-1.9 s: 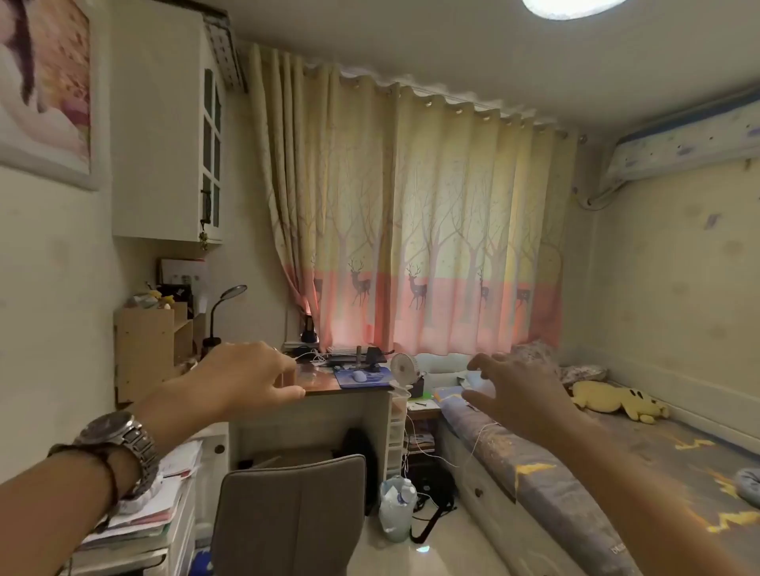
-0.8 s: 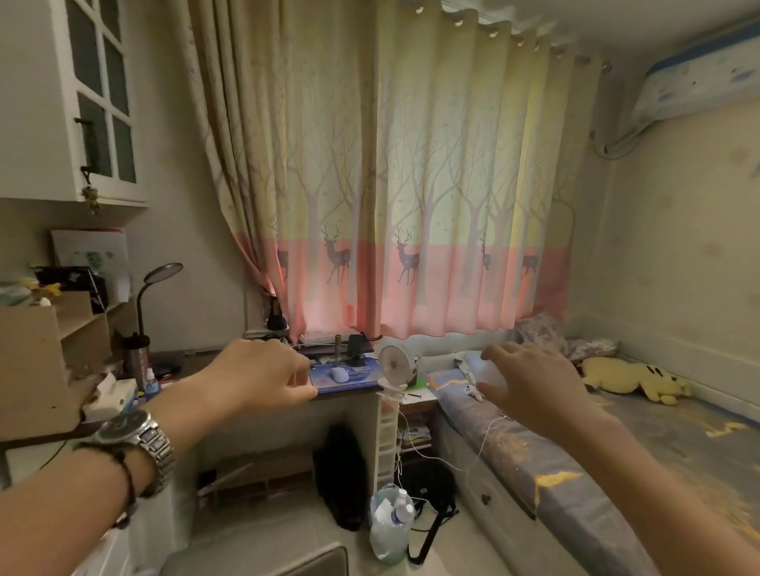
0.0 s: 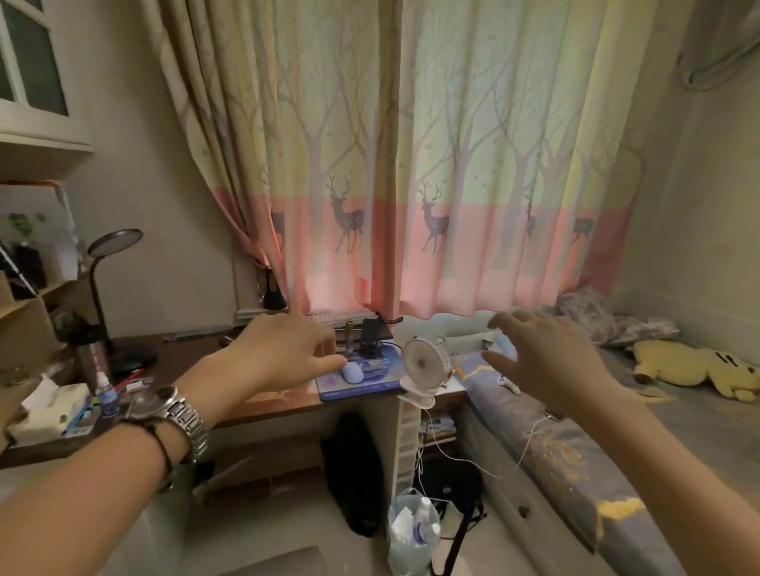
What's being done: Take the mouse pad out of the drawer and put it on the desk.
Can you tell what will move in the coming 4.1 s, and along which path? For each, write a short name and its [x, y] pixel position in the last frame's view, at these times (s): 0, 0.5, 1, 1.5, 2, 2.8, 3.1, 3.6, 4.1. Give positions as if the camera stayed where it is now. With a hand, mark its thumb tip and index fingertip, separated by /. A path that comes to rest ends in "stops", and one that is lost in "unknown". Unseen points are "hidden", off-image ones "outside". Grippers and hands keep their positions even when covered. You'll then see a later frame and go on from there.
left hand: [352, 354]/[334, 350] [397, 324]/[386, 329] [366, 311]/[356, 316] [307, 286]/[299, 293] [279, 281]/[269, 290] [217, 289]/[212, 294] [195, 310]/[191, 315] [177, 379]/[174, 382] [66, 437]/[63, 439]
right hand: [479, 347]/[486, 317] [457, 315]/[458, 302] [401, 306]/[401, 298] [343, 280]/[343, 272] [305, 280]/[304, 274] [243, 286]/[246, 280] [226, 308]/[229, 303] [210, 382]/[215, 375] [116, 433]/[117, 418]

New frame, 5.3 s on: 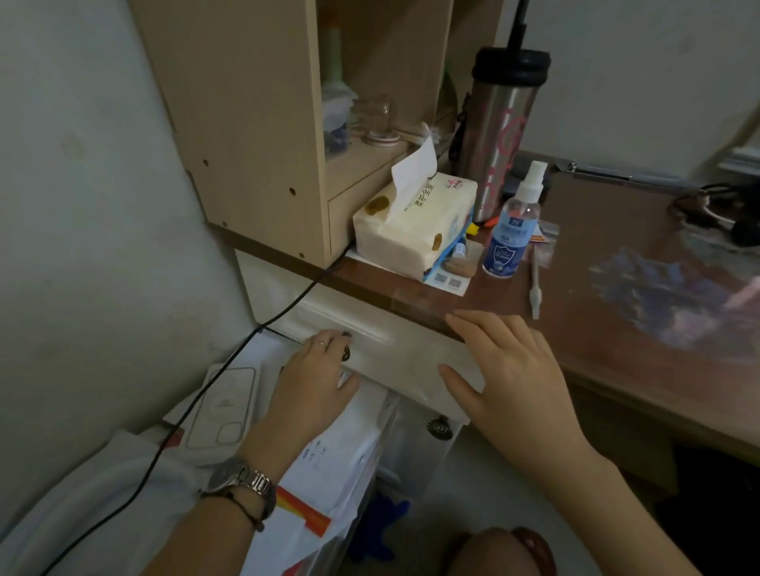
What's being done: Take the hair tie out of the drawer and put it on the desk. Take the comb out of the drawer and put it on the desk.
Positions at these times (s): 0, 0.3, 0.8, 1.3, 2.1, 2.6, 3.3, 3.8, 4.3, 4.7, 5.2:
white desk drawer: [350, 338] [335, 352] [319, 365] [301, 396] [301, 389] stops
cream scrunchie hair tie: hidden hidden [380, 335] [380, 335] [346, 387] [347, 382] [557, 279] [693, 284] [673, 280] [708, 270] [708, 270]
left hand: [359, 369]/[352, 332] [344, 391]/[335, 352] [398, 386]/[391, 373] [364, 440]/[362, 431] [349, 380]/[331, 345] [333, 350]/[333, 341] [567, 231]/[572, 236] [711, 251]/[706, 250] [690, 256]/[660, 256] [720, 242]/[679, 245] [546, 268]/[513, 267]
right hand: [442, 371]/[448, 321] [437, 381]/[447, 320] [449, 368]/[448, 318] [446, 377]/[450, 319] [447, 378]/[451, 319] [450, 382]/[451, 320] [716, 355]/[719, 315] outside outside outside [709, 314]/[712, 269]

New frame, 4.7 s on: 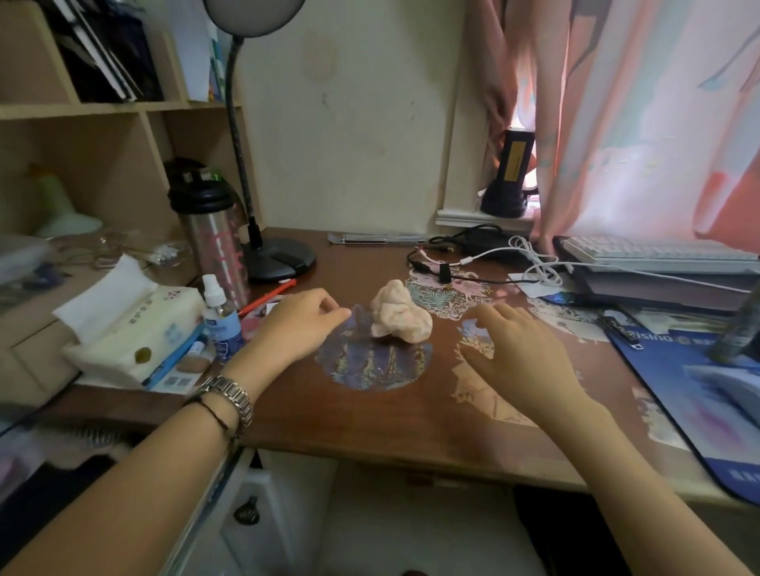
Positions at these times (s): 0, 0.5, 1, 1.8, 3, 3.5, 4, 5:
beige hairbrush comb: [97, 439] [97, 439] [97, 439] [77, 460] [71, 483] [309, 427] [537, 346] [552, 353]
left hand: [351, 307]/[340, 310] [128, 388]/[123, 388] outside [16, 546]/[20, 528] outside/[2, 478] [222, 428]/[224, 397] [434, 375]/[423, 350] [456, 382]/[446, 369]
right hand: [459, 344]/[463, 313] [266, 385]/[273, 350] [69, 481]/[83, 443] [122, 494]/[90, 449] [143, 484]/[134, 470] [374, 437]/[361, 421] [567, 364]/[574, 363] [575, 381]/[570, 367]

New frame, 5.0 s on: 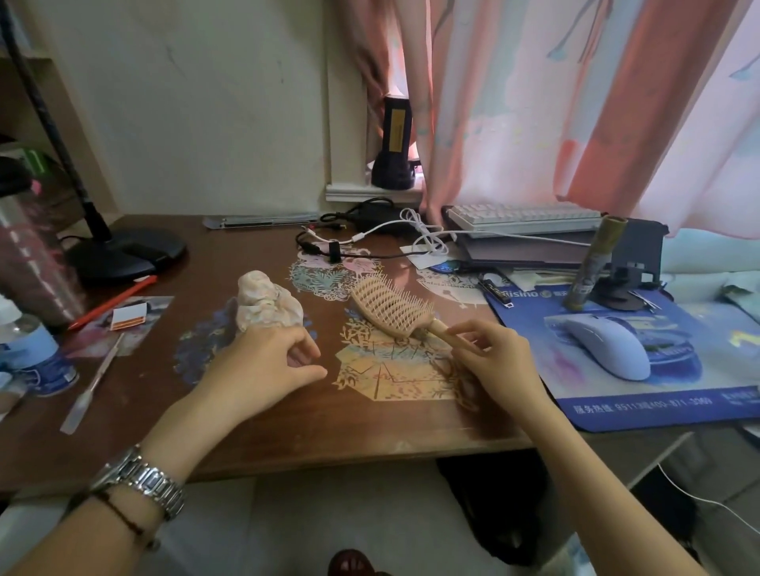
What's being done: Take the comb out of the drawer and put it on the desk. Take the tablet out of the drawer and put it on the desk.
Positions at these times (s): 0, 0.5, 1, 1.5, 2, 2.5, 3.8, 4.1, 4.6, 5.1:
left hand: [331, 370]/[321, 358] [282, 383]/[271, 366] outside outside outside outside outside outside outside outside
right hand: [452, 348]/[447, 335] [435, 336]/[435, 311] [244, 374]/[223, 334] outside outside outside outside outside outside outside

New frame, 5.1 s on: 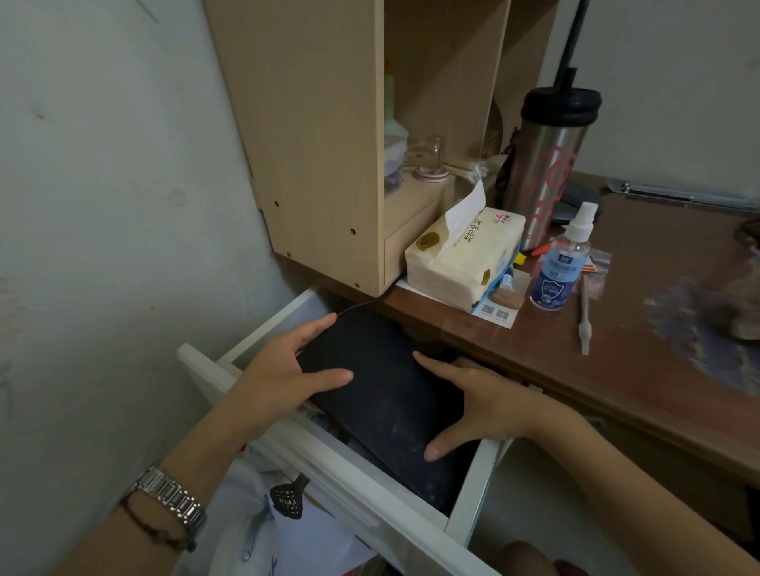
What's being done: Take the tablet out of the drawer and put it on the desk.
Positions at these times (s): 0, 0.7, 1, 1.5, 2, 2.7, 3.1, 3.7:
black tablet: [382, 398] [366, 400] [365, 419] [443, 465] [729, 509] outside outside outside
left hand: [349, 368]/[337, 311] [316, 364]/[313, 316] [313, 377]/[309, 326] [382, 406]/[369, 335] [594, 446]/[548, 349] outside outside outside
right hand: [426, 452]/[413, 348] [409, 438]/[398, 346] [411, 454]/[400, 353] [504, 515]/[482, 371] outside/[755, 420] outside outside outside

